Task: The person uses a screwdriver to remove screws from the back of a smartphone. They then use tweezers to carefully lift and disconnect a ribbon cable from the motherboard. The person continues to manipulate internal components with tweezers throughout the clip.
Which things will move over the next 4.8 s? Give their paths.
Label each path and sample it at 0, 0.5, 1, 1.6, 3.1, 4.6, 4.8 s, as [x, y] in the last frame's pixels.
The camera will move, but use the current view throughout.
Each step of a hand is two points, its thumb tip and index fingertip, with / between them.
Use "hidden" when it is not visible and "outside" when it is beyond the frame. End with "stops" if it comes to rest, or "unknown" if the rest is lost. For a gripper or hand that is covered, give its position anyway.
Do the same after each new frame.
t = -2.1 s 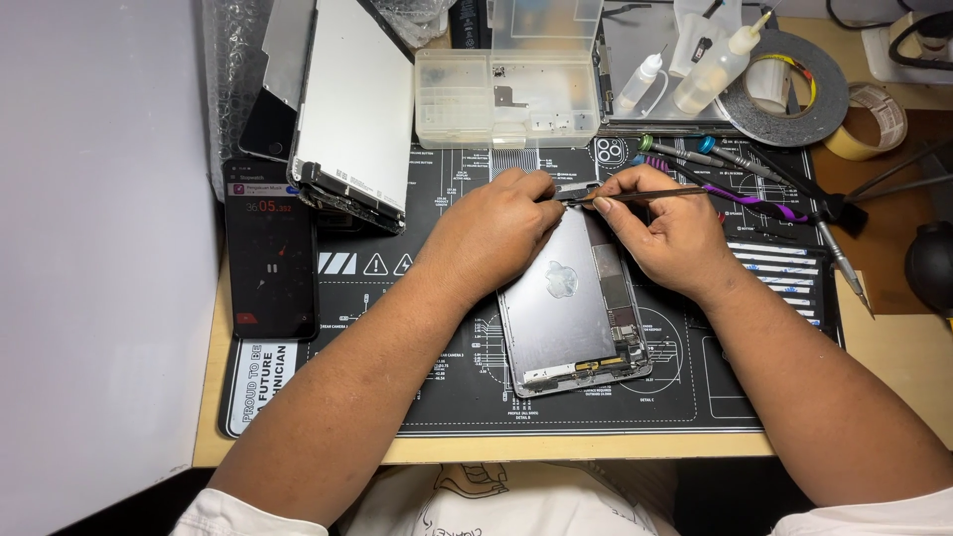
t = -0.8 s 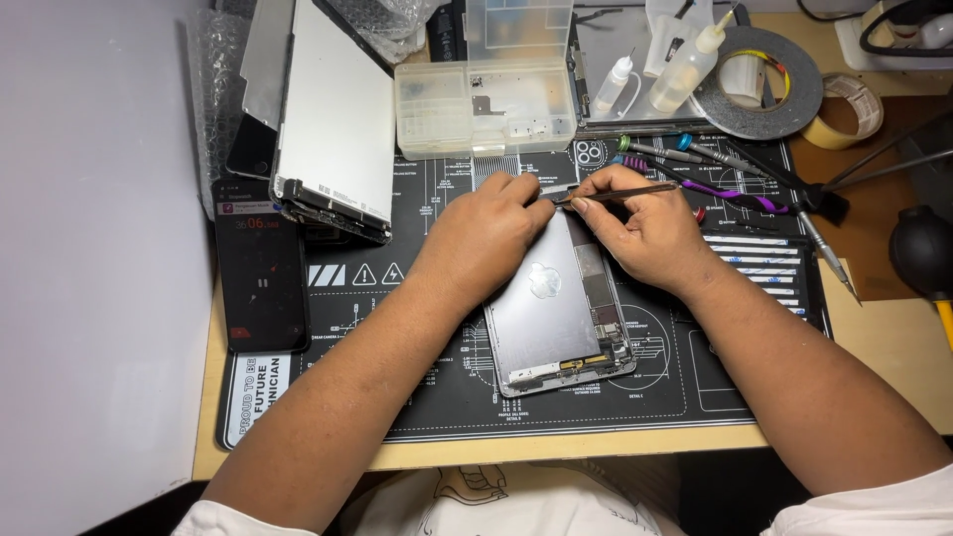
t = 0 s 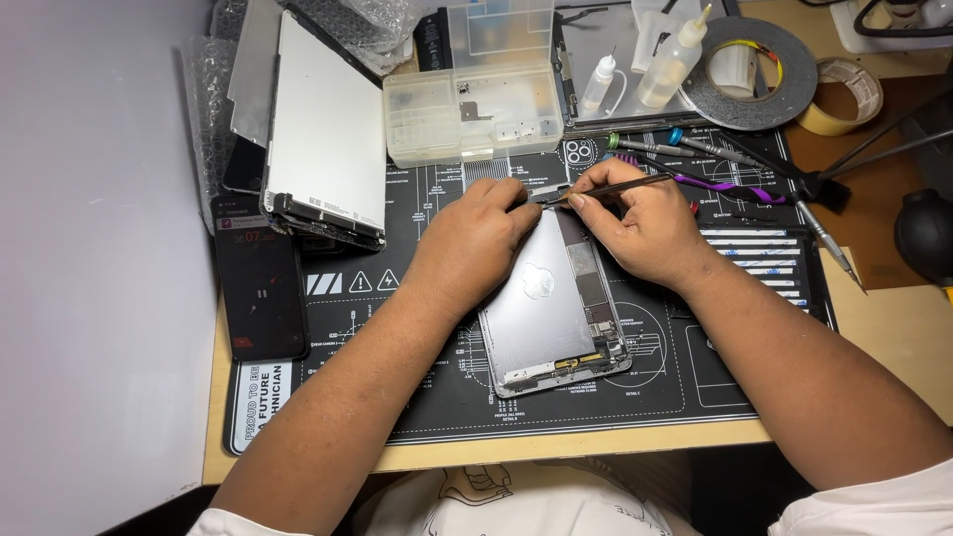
black tweezers: [614, 188] [616, 187] [620, 188] [619, 190] [565, 240] [572, 228] [574, 229]
left hand: [524, 217]/[535, 214] [530, 227]/[536, 215] [526, 225]/[534, 213] [526, 216]/[532, 213] [507, 213]/[511, 201] stops
right hand: [579, 197]/[576, 193] [583, 198]/[580, 194] [584, 198]/[579, 194] [585, 199]/[583, 194] [575, 229]/[549, 212] [566, 239]/[596, 221] [564, 242]/[591, 214]

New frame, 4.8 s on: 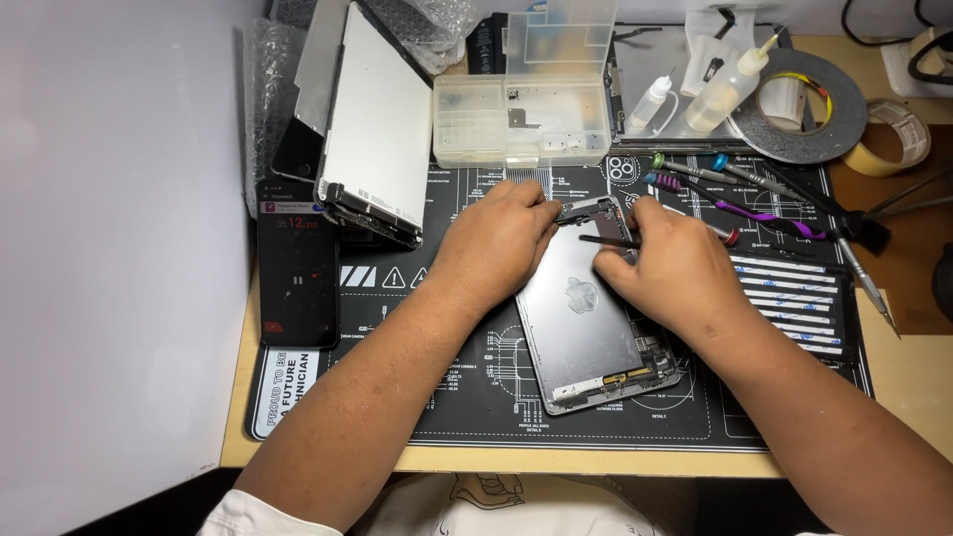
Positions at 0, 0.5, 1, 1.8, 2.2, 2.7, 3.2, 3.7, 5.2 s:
opened silver tablet housing: [594, 307] [597, 306] [595, 304] [591, 297] stops
black tweezers: [616, 243] [640, 222] [648, 205] [656, 204] [688, 196] [735, 183] [634, 245] [625, 250] [617, 255]
left hand: [554, 218]/[555, 210] [552, 226]/[555, 210] [595, 268]/[594, 256] [610, 300]/[618, 252] [626, 318]/[622, 243] [626, 318]/[624, 261] [637, 343]/[621, 261] [628, 337]/[618, 259] [629, 339]/[613, 264]
right hand: [606, 255]/[634, 230] [617, 235]/[640, 221] [622, 230]/[637, 227] [647, 224]/[639, 233] [684, 161]/[662, 191] [698, 177]/[677, 185] [628, 230]/[608, 215] [638, 236]/[607, 215] [636, 243]/[600, 217]

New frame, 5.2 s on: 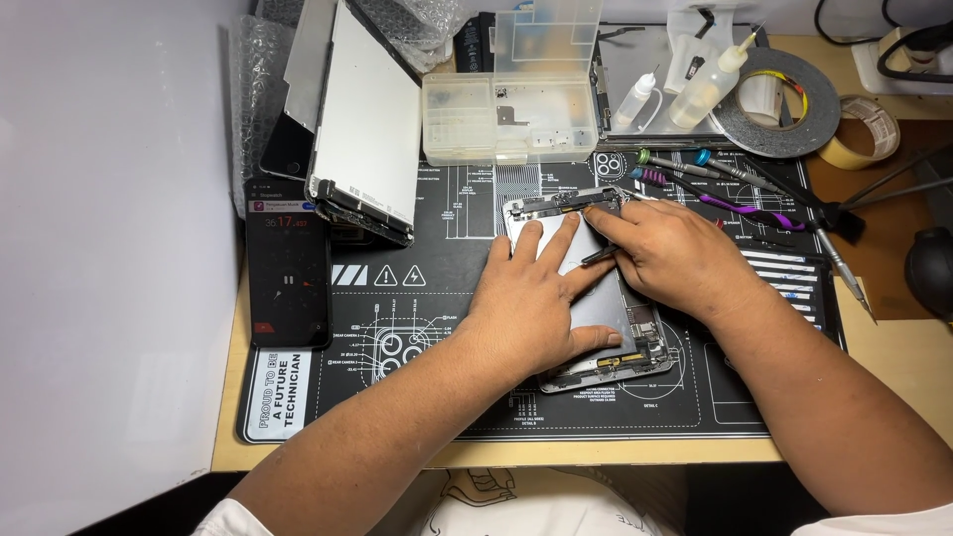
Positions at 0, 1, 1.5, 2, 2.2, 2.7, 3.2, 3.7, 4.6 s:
black tweezers: [605, 253] [603, 248] [603, 243] [605, 242] [603, 239] [604, 242] [611, 244] [630, 243] [626, 242]
right hand: [623, 242]/[588, 217] [621, 242]/[589, 223] [621, 235]/[587, 216] [621, 233]/[587, 218] [617, 230]/[586, 220] [621, 233]/[584, 218] [627, 236]/[588, 218] [634, 225]/[605, 213] [629, 224]/[601, 210]

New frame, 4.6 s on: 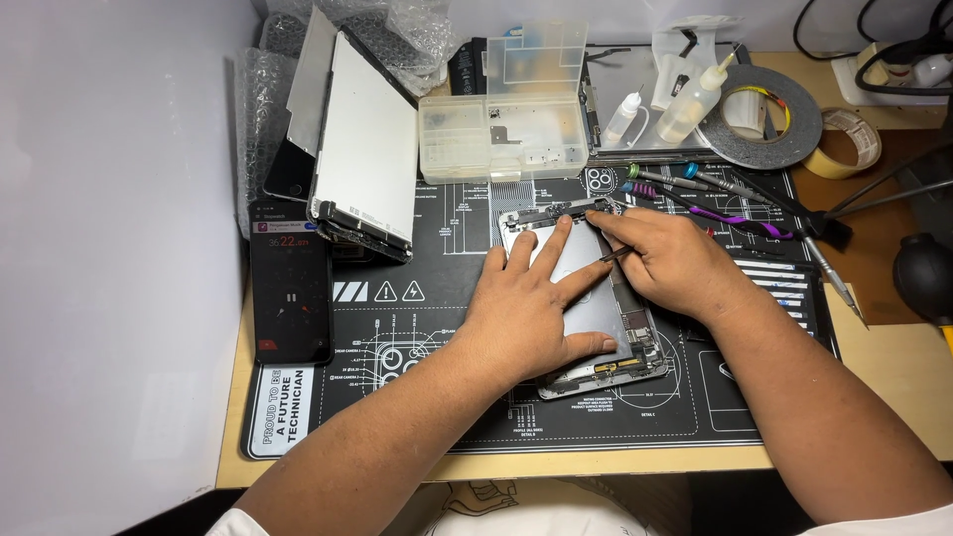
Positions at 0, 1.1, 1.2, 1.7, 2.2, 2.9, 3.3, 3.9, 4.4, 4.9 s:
black tweezers: [616, 255] [618, 257] [616, 256] [607, 254] [608, 256] [609, 254] [592, 261] [600, 257] [590, 251] [615, 255]
right hand: [618, 237]/[591, 224] [623, 243]/[593, 227] [621, 242]/[593, 224] [618, 242]/[588, 225] [622, 248]/[589, 222] [625, 250]/[590, 226] [615, 256]/[592, 226] [621, 256]/[591, 225] [614, 253]/[586, 222] [624, 250]/[592, 227]

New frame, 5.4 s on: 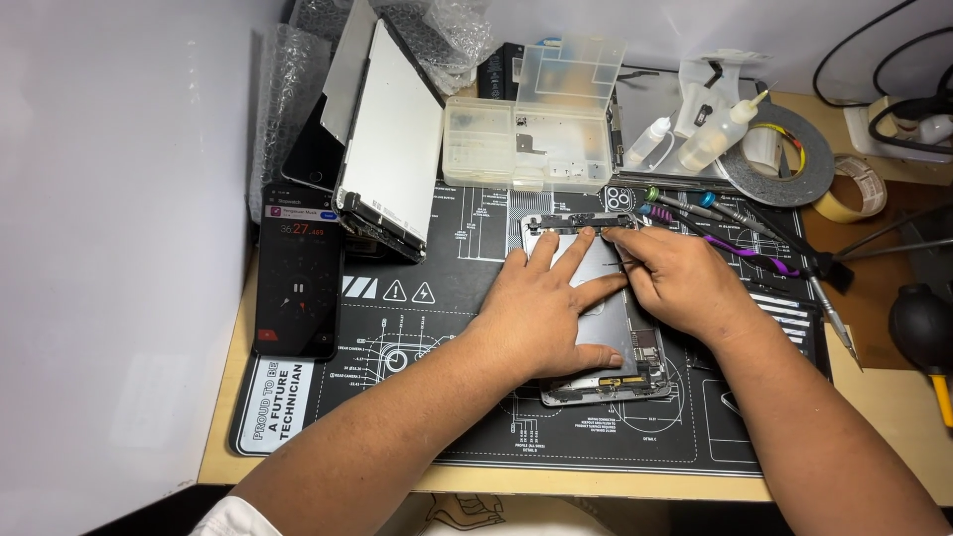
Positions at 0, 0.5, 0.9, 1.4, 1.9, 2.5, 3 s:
opened silver tablet housing: [593, 308] [596, 306] [601, 306] [599, 311] [600, 331] [588, 356] [596, 350]
black tweezers: [625, 262] [620, 273] [616, 263] [628, 271] [640, 278] [634, 292] [754, 265]
left hand: [620, 358]/[618, 279] [624, 359]/[619, 281] [631, 355]/[620, 280] [633, 364]/[625, 278] [626, 361]/[611, 290] [587, 321]/[589, 312] [588, 300]/[571, 269]
right hand: [635, 254]/[607, 238] [635, 262]/[609, 247] [635, 259]/[602, 238] [665, 238]/[646, 212] [638, 269]/[631, 264] [629, 279]/[615, 270] [730, 263]/[687, 220]

